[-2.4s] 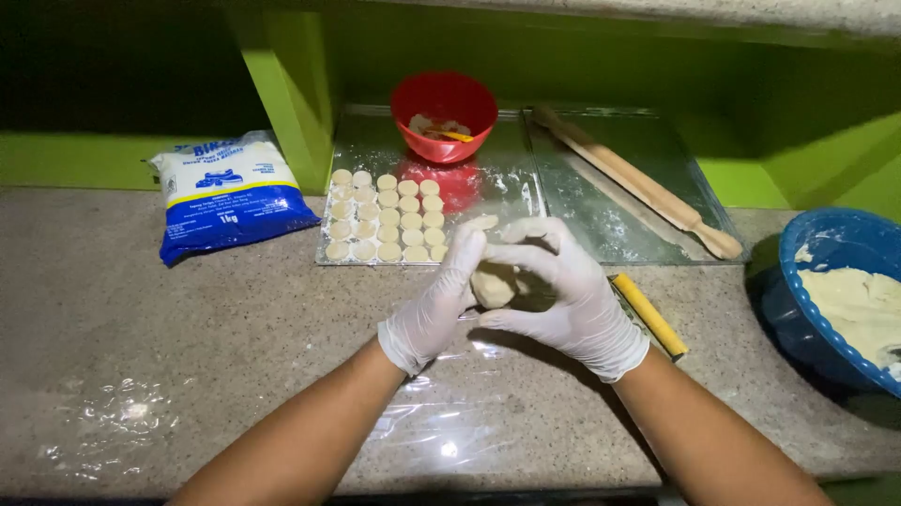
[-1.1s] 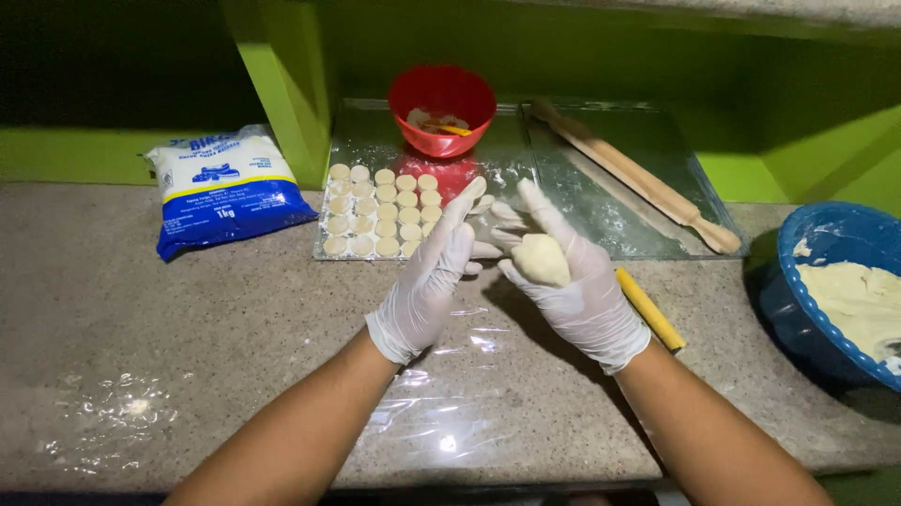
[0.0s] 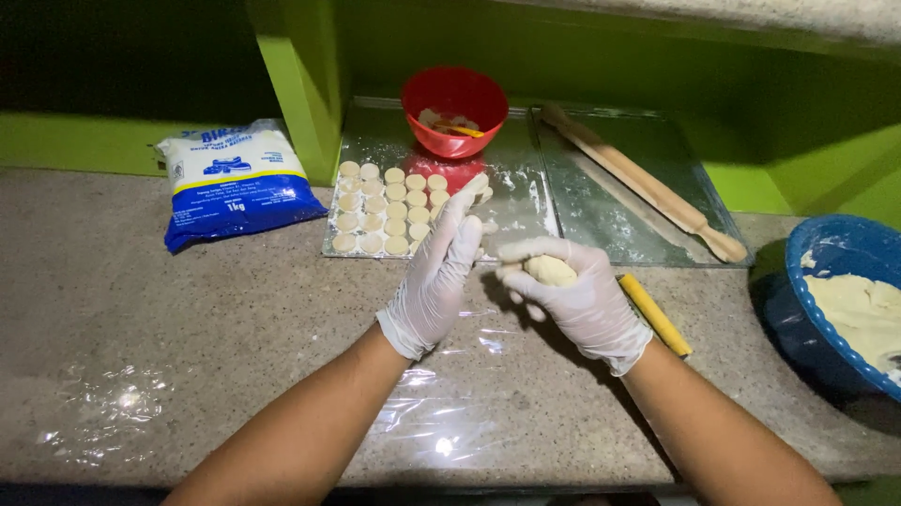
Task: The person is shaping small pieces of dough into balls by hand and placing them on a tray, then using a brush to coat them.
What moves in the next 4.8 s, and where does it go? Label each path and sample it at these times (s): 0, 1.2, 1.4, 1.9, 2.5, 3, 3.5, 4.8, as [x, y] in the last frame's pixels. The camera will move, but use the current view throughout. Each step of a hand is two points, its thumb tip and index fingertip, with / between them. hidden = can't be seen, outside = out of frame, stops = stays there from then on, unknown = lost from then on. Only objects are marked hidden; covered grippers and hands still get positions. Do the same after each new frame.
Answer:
small piece of pale dough: [548, 273] [542, 255] [526, 263] [516, 259] [522, 258] [515, 263] [508, 265] [565, 271]
left hand: [477, 219]/[481, 176] [546, 257]/[533, 276] [524, 242]/[497, 291] [520, 244]/[504, 289] [511, 257]/[503, 288] [524, 255]/[506, 291] [519, 275]/[497, 295] [528, 297]/[499, 322]
right hand: [500, 283]/[501, 255] [514, 270]/[533, 236] [513, 283]/[512, 236] [518, 276]/[498, 237] [517, 283]/[503, 241] [527, 287]/[501, 232] [512, 293]/[495, 224] [512, 268]/[545, 294]

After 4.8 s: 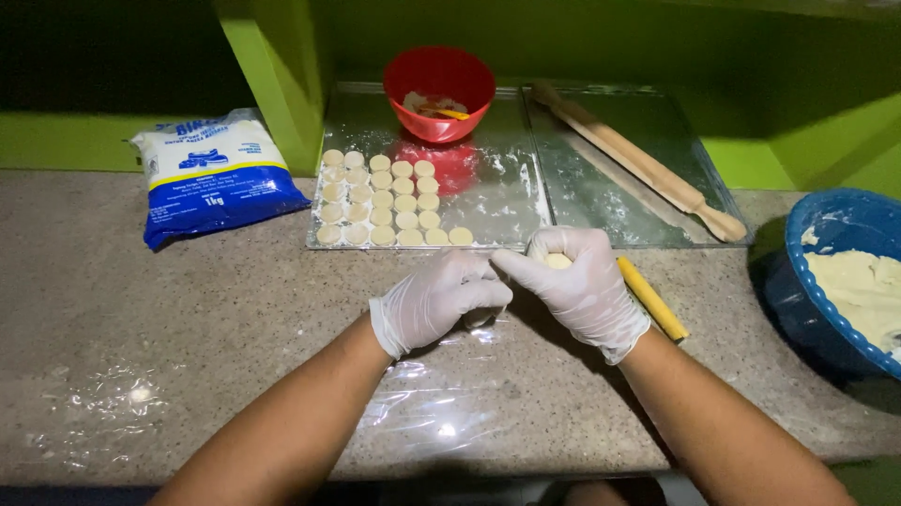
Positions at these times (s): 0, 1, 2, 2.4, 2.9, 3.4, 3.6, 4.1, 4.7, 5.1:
small piece of pale dough: [556, 264] [478, 250] [464, 257] [464, 251] [468, 246] [471, 241] [487, 240] [532, 227] [556, 263] [559, 252]
left hand: [518, 293]/[489, 319] [514, 267]/[504, 259] [505, 245]/[473, 275] [508, 245]/[508, 238] [485, 215]/[464, 275] [464, 218]/[466, 195] [471, 220]/[476, 190] [501, 255]/[487, 176] [497, 251]/[494, 186] [499, 256]/[499, 227]
right hand: [502, 262]/[536, 288] [499, 323]/[537, 171] [525, 258]/[518, 187] [525, 255]/[517, 190] [528, 256]/[513, 200] [478, 279]/[485, 225] [472, 286]/[484, 219] [508, 249]/[522, 193] [512, 253]/[542, 284] [510, 239]/[512, 224]

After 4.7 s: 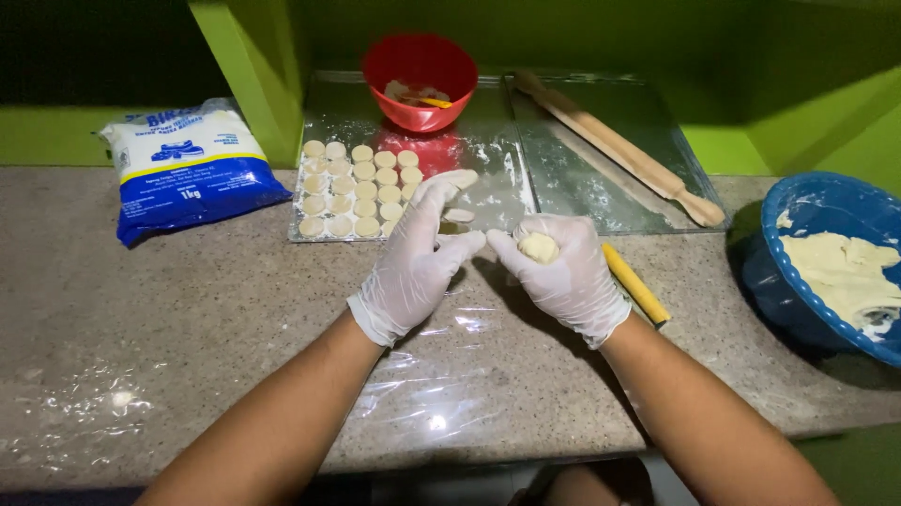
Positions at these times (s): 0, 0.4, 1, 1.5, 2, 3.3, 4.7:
small piece of pale dough: [538, 249] [540, 237] [486, 251] [488, 242] [482, 249] [481, 248] [490, 233]
left hand: [479, 237]/[474, 172] [481, 243]/[481, 213] [511, 264]/[487, 278] [502, 235]/[480, 262] [507, 264]/[474, 251] [496, 246]/[472, 266] [470, 208]/[474, 264]
right hand: [495, 239]/[525, 269] [492, 225]/[494, 210] [471, 288]/[489, 176] [480, 267]/[474, 239] [480, 276]/[484, 247] [487, 277]/[471, 245] [486, 249]/[497, 230]

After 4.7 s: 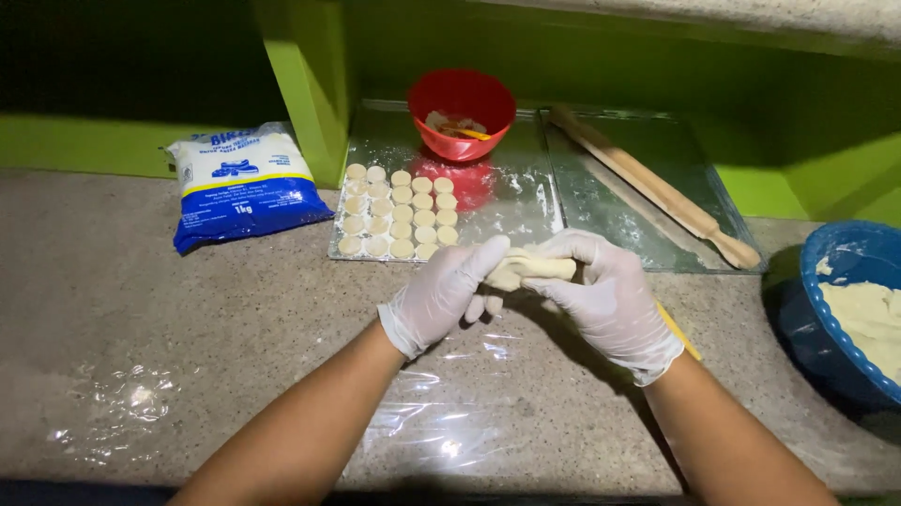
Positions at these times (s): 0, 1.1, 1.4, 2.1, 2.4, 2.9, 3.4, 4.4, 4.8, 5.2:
left hand: [510, 243]/[509, 297] [523, 267]/[504, 302] [531, 268]/[515, 288] [516, 269]/[507, 276] [522, 268]/[505, 294] [525, 289]/[514, 286] [520, 270]/[510, 272] [517, 290]/[506, 299] [536, 281]/[520, 314] [530, 298]/[524, 287]
right hand: [521, 282]/[533, 265] [526, 281]/[531, 229] [521, 281]/[521, 242] [524, 281]/[556, 185] [532, 275]/[537, 248] [523, 278]/[523, 249] [532, 272]/[529, 234] [523, 283]/[516, 251] [525, 272]/[526, 263] [524, 289]/[521, 242]

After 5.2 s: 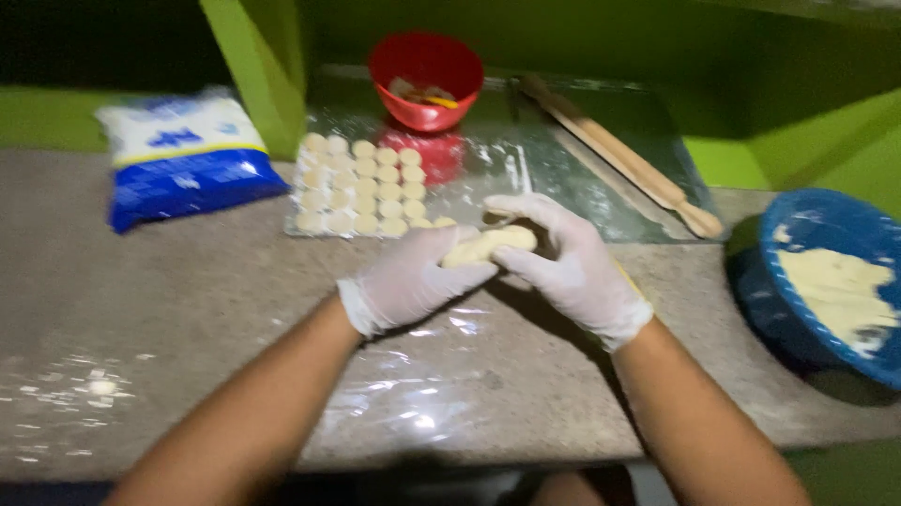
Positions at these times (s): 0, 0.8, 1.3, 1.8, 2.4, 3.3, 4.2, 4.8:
small piece of pale dough: [489, 246] [481, 237] [485, 235] [496, 236] [469, 237] [473, 228] [407, 221] [404, 241]
left hand: [496, 267]/[490, 257] [477, 238]/[437, 260] [478, 215]/[470, 247] [483, 214]/[477, 249] [469, 216]/[469, 225] [466, 216]/[461, 240] [433, 197]/[448, 180] [440, 204]/[424, 247]
right hand: [489, 258]/[486, 210] [480, 264]/[477, 208] [480, 252]/[488, 224] [483, 252]/[491, 214] [481, 236]/[480, 197] [474, 260]/[489, 175] [508, 206]/[485, 204] [503, 207]/[484, 216]

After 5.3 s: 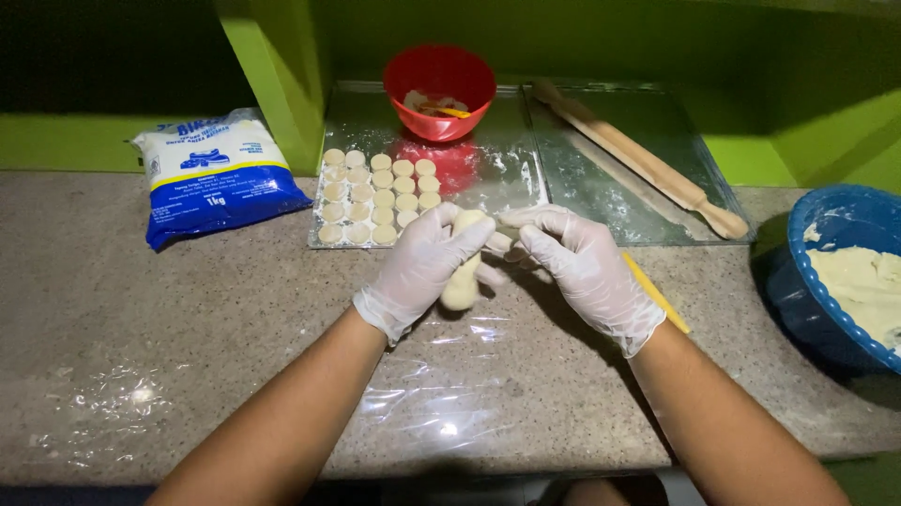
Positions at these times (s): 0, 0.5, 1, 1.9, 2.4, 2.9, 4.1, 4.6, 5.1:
small piece of pale dough: [463, 261] [440, 291] [460, 263] [448, 284] [442, 248] [481, 225] [499, 222] [515, 222] [511, 240]
left hand: [504, 215]/[482, 231] [490, 218]/[470, 272] [470, 191]/[484, 254] [491, 216]/[485, 265] [402, 161]/[464, 218] [458, 209]/[468, 179] [494, 238]/[478, 195] [496, 239]/[484, 198] [501, 261]/[499, 230]
right hand: [521, 227]/[506, 231] [515, 233]/[504, 247] [520, 233]/[506, 240] [507, 245]/[490, 231] [514, 240]/[497, 230] [475, 278]/[501, 228] [528, 231]/[545, 205] [524, 240]/[532, 200] [519, 255]/[526, 218]

